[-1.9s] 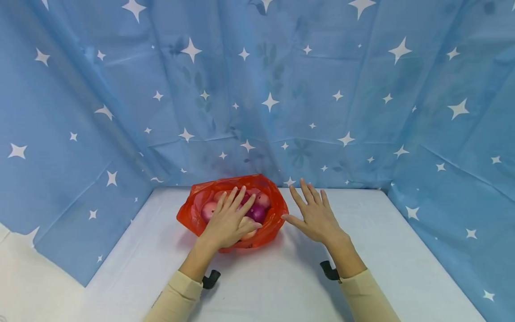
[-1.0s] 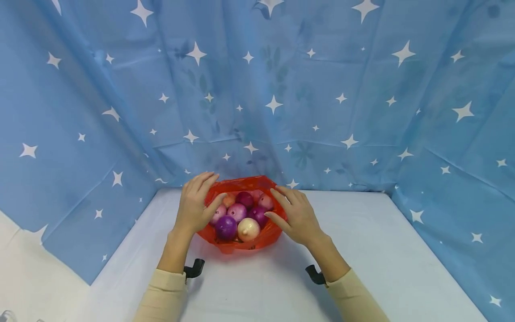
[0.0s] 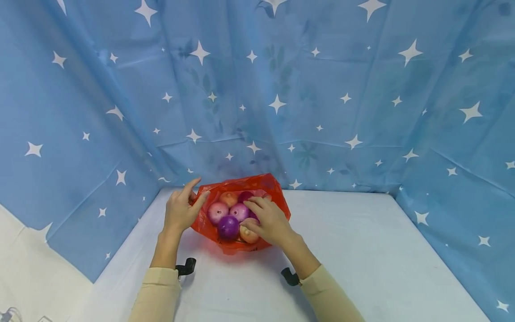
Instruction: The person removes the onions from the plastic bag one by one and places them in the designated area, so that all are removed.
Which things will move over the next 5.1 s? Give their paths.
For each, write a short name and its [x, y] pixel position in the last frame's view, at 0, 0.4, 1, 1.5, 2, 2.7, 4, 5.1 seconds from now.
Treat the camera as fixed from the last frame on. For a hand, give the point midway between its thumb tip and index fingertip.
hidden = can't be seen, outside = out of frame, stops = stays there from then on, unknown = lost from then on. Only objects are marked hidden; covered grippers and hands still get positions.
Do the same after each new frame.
pale yellow onion: [250, 231] [250, 231] [250, 232] [250, 233] [250, 222] [272, 196] [301, 195] [303, 213]
right hand: [247, 215] [247, 224] [246, 231] [249, 235] [250, 223] [274, 197] [303, 194] [306, 210]

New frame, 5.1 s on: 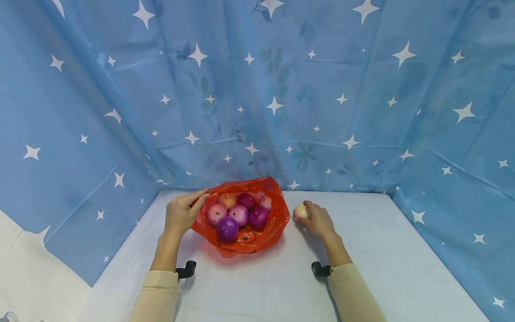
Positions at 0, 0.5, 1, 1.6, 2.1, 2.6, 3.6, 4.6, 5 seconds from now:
magenta onion: [258, 217] [258, 217] [258, 217] [258, 217] [258, 217] [258, 218] [258, 221] [267, 204] [286, 194]
right hand: [305, 211] [304, 205] [293, 187] [254, 208] [253, 216] [256, 220] [259, 225] [266, 207] [286, 196]

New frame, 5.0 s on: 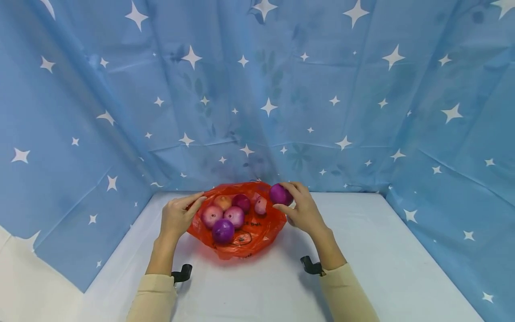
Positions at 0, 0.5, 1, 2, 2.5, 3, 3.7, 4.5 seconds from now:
magenta onion: [281, 194] [295, 193] [304, 197] [315, 202] [317, 205] [317, 208] stops
right hand: [280, 196] [295, 194] [305, 195] [317, 199] [320, 202] stops

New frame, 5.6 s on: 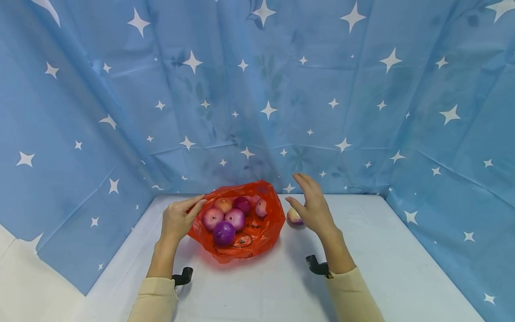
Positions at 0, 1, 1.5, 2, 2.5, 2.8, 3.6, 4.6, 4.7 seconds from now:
right hand: [294, 188] [257, 203] [240, 218] [234, 223] [229, 229] [229, 231] [223, 236] [225, 240] [225, 240]

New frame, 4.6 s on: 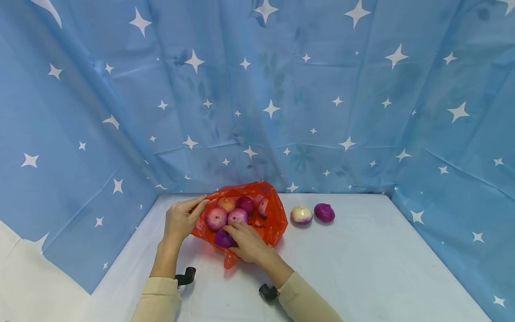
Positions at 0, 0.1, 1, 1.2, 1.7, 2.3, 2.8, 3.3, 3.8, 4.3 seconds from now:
violet purple onion: [226, 237] [226, 237] [238, 218] [239, 216] [248, 204] [265, 192] [274, 188] [286, 185] [301, 184] [310, 186]
right hand: [228, 240] [228, 240] [240, 218] [241, 216] [252, 204] [268, 192] [277, 188] [289, 184] [302, 184] [314, 186]

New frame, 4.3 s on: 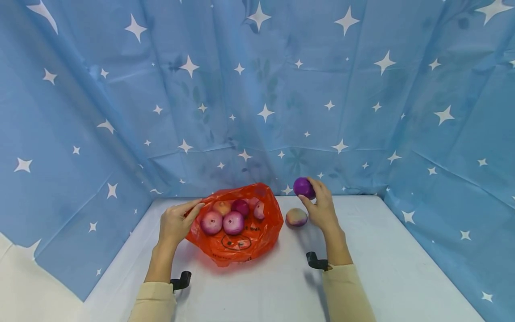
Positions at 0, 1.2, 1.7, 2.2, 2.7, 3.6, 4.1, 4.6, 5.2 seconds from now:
violet purple onion: [304, 188] [326, 194] [330, 197] [333, 201] [335, 204] [337, 210] stops
right hand: [308, 187] [331, 191] [337, 195] [340, 198] [343, 201] [344, 209] [345, 211] [346, 212] [348, 205]

